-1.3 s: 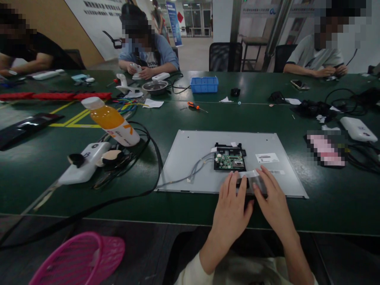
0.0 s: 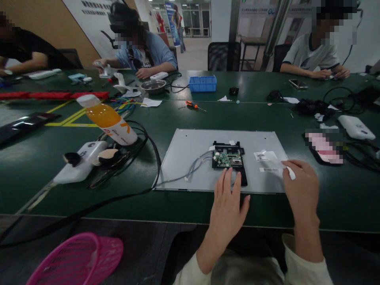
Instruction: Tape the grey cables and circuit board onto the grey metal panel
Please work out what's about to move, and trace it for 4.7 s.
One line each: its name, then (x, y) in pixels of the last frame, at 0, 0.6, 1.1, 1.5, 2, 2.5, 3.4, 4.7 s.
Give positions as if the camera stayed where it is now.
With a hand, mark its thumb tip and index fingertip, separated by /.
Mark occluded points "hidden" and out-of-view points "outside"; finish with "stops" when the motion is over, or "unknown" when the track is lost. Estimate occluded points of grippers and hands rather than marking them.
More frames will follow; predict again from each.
small white tape piece: (212, 148) (212, 149) (212, 146) (210, 144) (204, 143) (202, 140) (201, 139) (203, 143)
small white tape piece: (232, 142) (232, 142) (232, 142) (232, 142) (232, 142) (256, 140) stops
left hand: (246, 196)/(242, 174) (216, 151)/(218, 143) (213, 147)/(213, 147) (211, 144)/(210, 146) (203, 144)/(202, 145) (202, 143)/(200, 135) (220, 148)/(222, 140) (201, 144)/(206, 142)
right hand: (288, 170)/(282, 162) (279, 173)/(273, 165) (274, 173)/(268, 165) (254, 155)/(247, 148) (236, 144)/(232, 144) (259, 139)/(255, 140) (233, 156)/(231, 142) (237, 152)/(233, 145)

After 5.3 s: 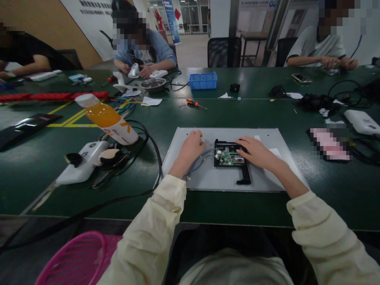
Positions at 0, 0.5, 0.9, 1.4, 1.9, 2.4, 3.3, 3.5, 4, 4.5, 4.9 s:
small white tape piece: (202, 140) (199, 140) (199, 139) (206, 142) (212, 145) (212, 145) (214, 146) (214, 146) (213, 147) hidden hidden
left hand: (202, 142)/(204, 138) (197, 141)/(200, 136) (196, 140)/(201, 136) (206, 140)/(206, 136) (213, 143)/(211, 140) (214, 140)/(213, 140) (212, 144)/(212, 144) (214, 146)/(213, 146) (212, 145)/(213, 145) (218, 146)/(215, 150) (214, 146)/(214, 149)

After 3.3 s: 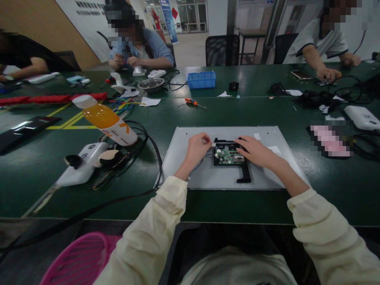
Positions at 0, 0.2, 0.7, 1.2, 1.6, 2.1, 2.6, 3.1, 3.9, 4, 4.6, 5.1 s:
left hand: (211, 143)/(211, 143) (213, 145)/(213, 145) (211, 144)/(212, 144) (218, 145)/(214, 149) (213, 145)/(214, 148) (216, 144)/(214, 148) (216, 144)/(213, 148) (215, 140)/(211, 148) (212, 139)/(213, 135) (216, 141)/(216, 135) (222, 155)/(218, 131) (222, 159)/(219, 133)
right hand: (238, 150)/(233, 141) (238, 149)/(232, 142) (238, 149)/(233, 142) (238, 149)/(233, 141) (238, 149)/(233, 141) (237, 149)/(233, 141) (261, 137)/(256, 131) (259, 142)/(256, 138) (257, 139)/(254, 138) stops

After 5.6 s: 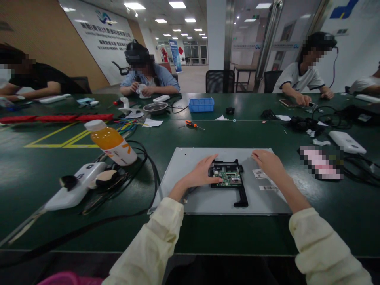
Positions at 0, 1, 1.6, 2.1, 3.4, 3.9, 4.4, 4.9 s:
long translucent white tape strip: (272, 176) (272, 176) (272, 176) (272, 176) hidden (271, 181) (261, 182) (246, 190)
small white tape piece: (252, 156) (227, 161) (227, 159) (227, 159) (230, 159) stops
left hand: (222, 181)/(218, 155) (220, 182)/(217, 156) (218, 182)/(216, 156) (218, 183)/(216, 156) (219, 180)/(216, 154) (211, 161)/(209, 146) (219, 194)/(223, 177) (236, 212)/(244, 192)
right hand: (254, 156)/(252, 157) (230, 163)/(225, 163) (230, 162)/(225, 163) (230, 163)/(224, 163) (245, 161)/(242, 156) (271, 187)/(269, 181) (273, 184)/(268, 182) (252, 189)/(250, 188)

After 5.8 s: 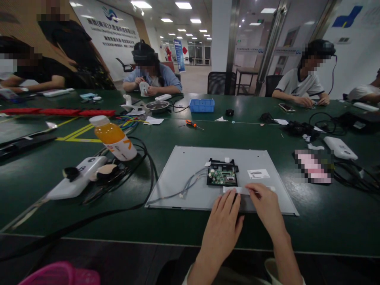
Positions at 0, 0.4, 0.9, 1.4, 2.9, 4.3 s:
long translucent white tape strip: (237, 190) (238, 192) (239, 190) (238, 190) (244, 192) (257, 184)
left hand: (239, 217)/(242, 197) (242, 218)/(244, 197) (238, 219)/(243, 196) (235, 219)/(243, 193) (238, 217)/(241, 195) (226, 184)/(228, 168)
right hand: (251, 190)/(244, 189) (253, 191)/(242, 188) (241, 208)/(239, 190) (237, 212)/(237, 191) (251, 198)/(247, 187) (254, 201)/(255, 187)

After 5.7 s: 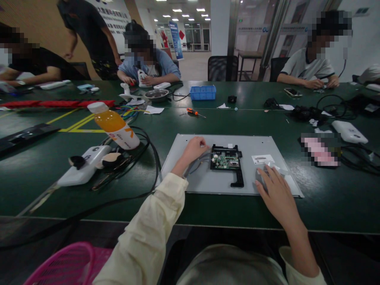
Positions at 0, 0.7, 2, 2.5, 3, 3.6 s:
small white tape piece: (208, 149) (206, 141) hidden hidden hidden hidden
small white tape piece: (230, 146) (230, 146) (258, 144) (256, 142) (259, 144) (259, 144)
left hand: (207, 146)/(205, 147) (207, 143)/(210, 137) (202, 145)/(206, 139) (193, 144)/(198, 135) (199, 142)/(201, 133) (202, 142)/(204, 133)
right hand: (257, 184)/(258, 171) (237, 154)/(233, 146) (261, 145)/(259, 145) (255, 143)/(252, 140) (234, 169)/(232, 144) (234, 167)/(231, 143)

